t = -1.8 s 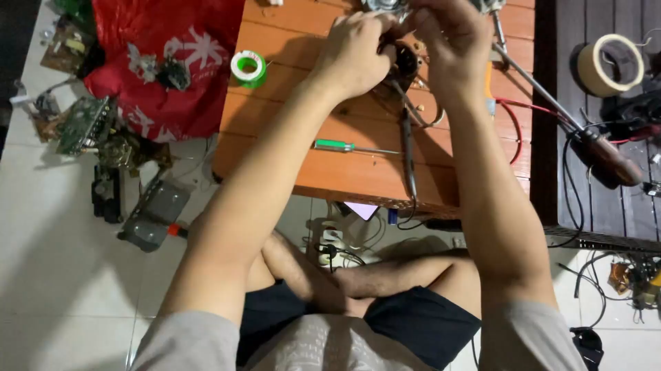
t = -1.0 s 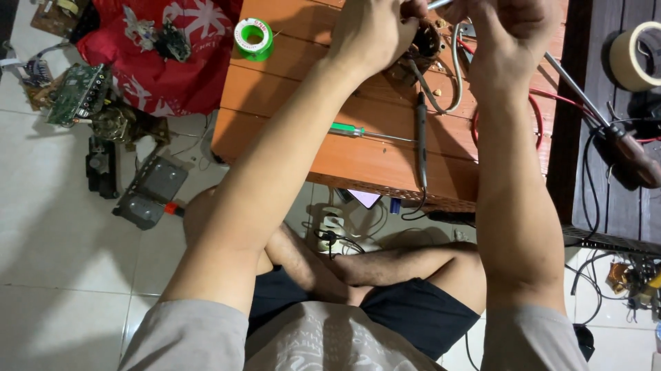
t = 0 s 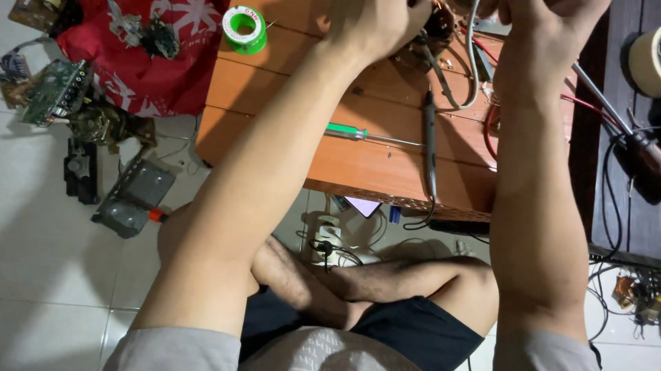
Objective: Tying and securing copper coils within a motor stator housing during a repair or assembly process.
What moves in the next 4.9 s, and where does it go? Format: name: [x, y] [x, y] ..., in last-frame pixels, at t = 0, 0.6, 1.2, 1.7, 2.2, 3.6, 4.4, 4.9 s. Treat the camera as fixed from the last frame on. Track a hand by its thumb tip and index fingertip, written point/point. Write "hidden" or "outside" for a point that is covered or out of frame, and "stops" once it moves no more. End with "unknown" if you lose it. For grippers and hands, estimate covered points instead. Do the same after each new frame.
motor stator with copper coils and sleeved lead wires: [434, 29] [435, 40] [438, 24] [436, 27] [444, 19] [427, 22] [438, 20] [434, 27]
left hand: outside/[412, 5] [430, 6]/[419, 3] outside outside outside outside/[384, 17] outside outside
right hand: outside [460, 18]/[453, 13] [474, 7]/outside [461, 6]/outside outside [451, 23]/[465, 21] [460, 12]/[477, 13] [457, 8]/[469, 1]

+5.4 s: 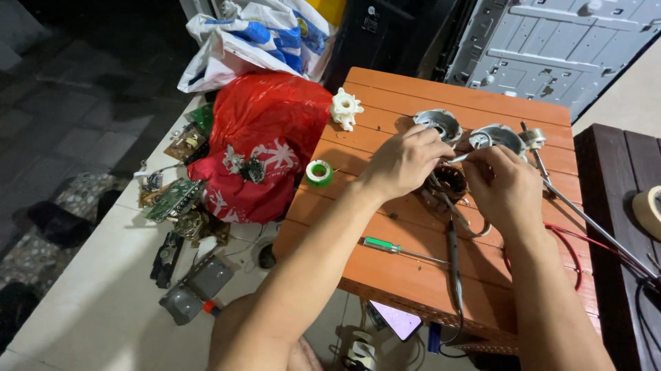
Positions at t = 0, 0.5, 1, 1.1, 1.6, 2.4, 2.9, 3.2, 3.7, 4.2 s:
left hand: [439, 152]/[454, 156] [439, 152]/[440, 157] [428, 144]/[433, 141] [429, 144]/[433, 140] [433, 145]/[435, 143] [427, 152]/[432, 153] [425, 153]/[430, 156] [426, 158]/[428, 164] [423, 166]/[425, 166] [436, 141]/[435, 144]
right hand: [468, 164]/[471, 159] [460, 177]/[469, 171] [468, 179]/[479, 177] [471, 179]/[480, 180] [470, 186]/[484, 187] [471, 183]/[479, 184] [466, 183]/[475, 182] [459, 184]/[466, 183] [456, 183]/[464, 181] [453, 180]/[462, 167]

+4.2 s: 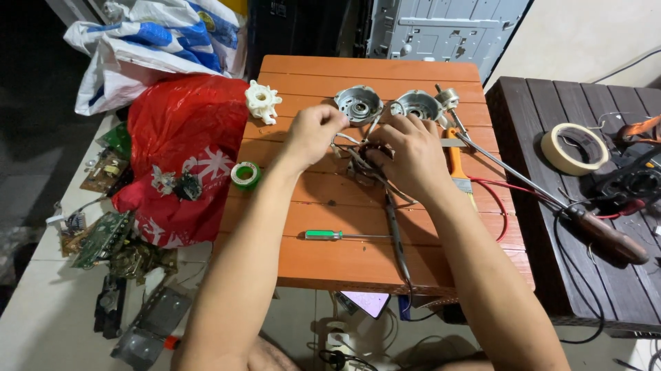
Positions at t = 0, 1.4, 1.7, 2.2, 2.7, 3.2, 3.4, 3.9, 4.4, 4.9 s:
left hand: [347, 121]/[349, 125] [363, 146]/[365, 142] [366, 143]/[364, 143] [367, 124]/[369, 126] [367, 114]/[368, 117] [358, 144]/[362, 140] [358, 144]/[363, 140] [355, 128]/[365, 124] [355, 136]/[363, 137] [353, 136]/[364, 137]
right hand: [369, 156]/[374, 142] [404, 108]/[393, 112] [401, 108]/[390, 103] [388, 140]/[386, 135] [383, 130]/[390, 125] [393, 153]/[401, 150] [390, 153]/[401, 149] [387, 151]/[397, 150] [389, 151]/[395, 148] [385, 148]/[392, 145]

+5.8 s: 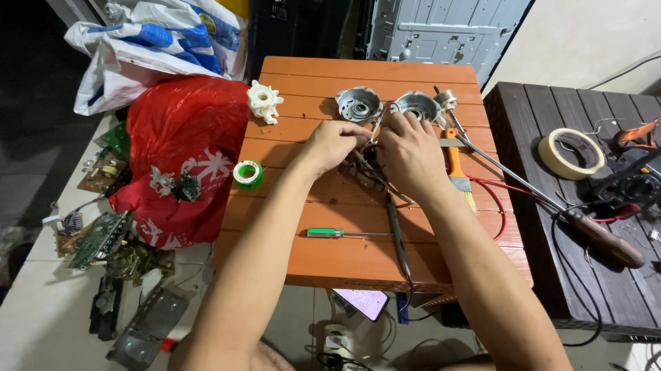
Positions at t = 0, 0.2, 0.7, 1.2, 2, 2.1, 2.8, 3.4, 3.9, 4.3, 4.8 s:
left hand: [368, 139]/[370, 133] [375, 129]/[377, 122] [380, 115]/[382, 110] [366, 146]/[365, 141] [374, 144]/[372, 140] [374, 143]/[372, 141] [366, 142]/[369, 141] [362, 137]/[369, 141] [361, 145]/[371, 142] [364, 146]/[372, 141] [369, 146]/[372, 137]
right hand: [382, 147]/[384, 142] [379, 146]/[381, 142] [377, 136]/[376, 133] [378, 127]/[379, 131] [380, 132]/[379, 122] [378, 132]/[378, 120] [390, 152]/[396, 146] [384, 148]/[391, 147] [383, 150]/[390, 147] [381, 151]/[384, 147] [378, 154]/[382, 140]

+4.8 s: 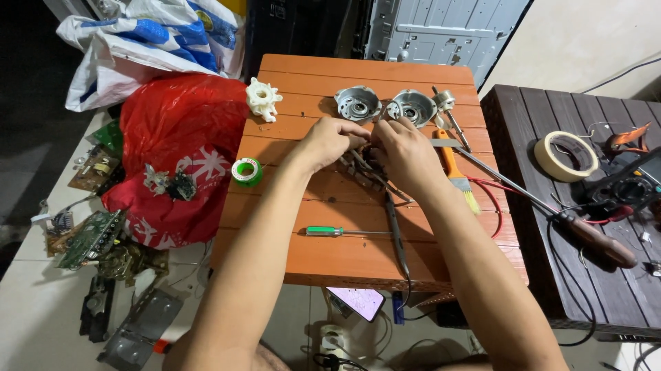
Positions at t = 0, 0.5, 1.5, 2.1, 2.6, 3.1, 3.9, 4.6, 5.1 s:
right hand: [377, 153]/[381, 138] [373, 153]/[379, 138] [389, 145]/[399, 134] [383, 159]/[391, 139] [383, 151]/[386, 135] [382, 163]/[385, 152] [384, 160]/[389, 154] [383, 157]/[382, 152] [379, 156]/[382, 151]

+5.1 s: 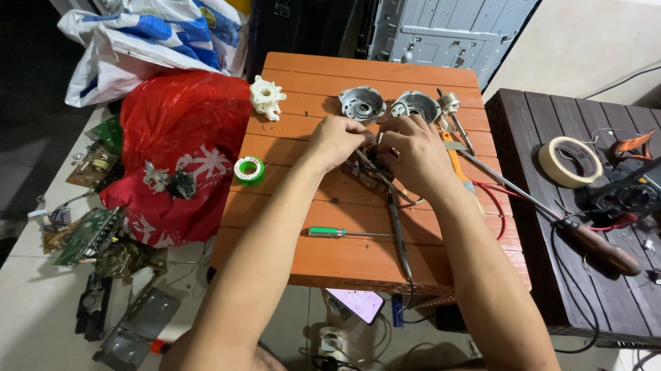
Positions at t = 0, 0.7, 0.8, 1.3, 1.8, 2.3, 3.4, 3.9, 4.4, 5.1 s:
motor stator with copper coils and sleeved lead wires: [372, 162] [371, 162] [375, 162] [382, 166] stops
left hand: [370, 140]/[371, 138] [368, 117]/[371, 116] [380, 112]/[384, 108] [376, 149]/[375, 145] [373, 150]/[376, 152] [375, 150]/[377, 148] [379, 145]/[371, 144] [376, 145]/[370, 145] [380, 146]/[378, 143] [383, 141]/[381, 136]
right hand: [383, 157]/[386, 153] [385, 126]/[385, 128] [388, 124]/[381, 129] [390, 125]/[395, 132] [386, 134]/[389, 149] [396, 121]/[400, 136] [398, 126]/[395, 128] [395, 128]/[395, 128] [403, 123]/[396, 133] [396, 132]/[392, 131]

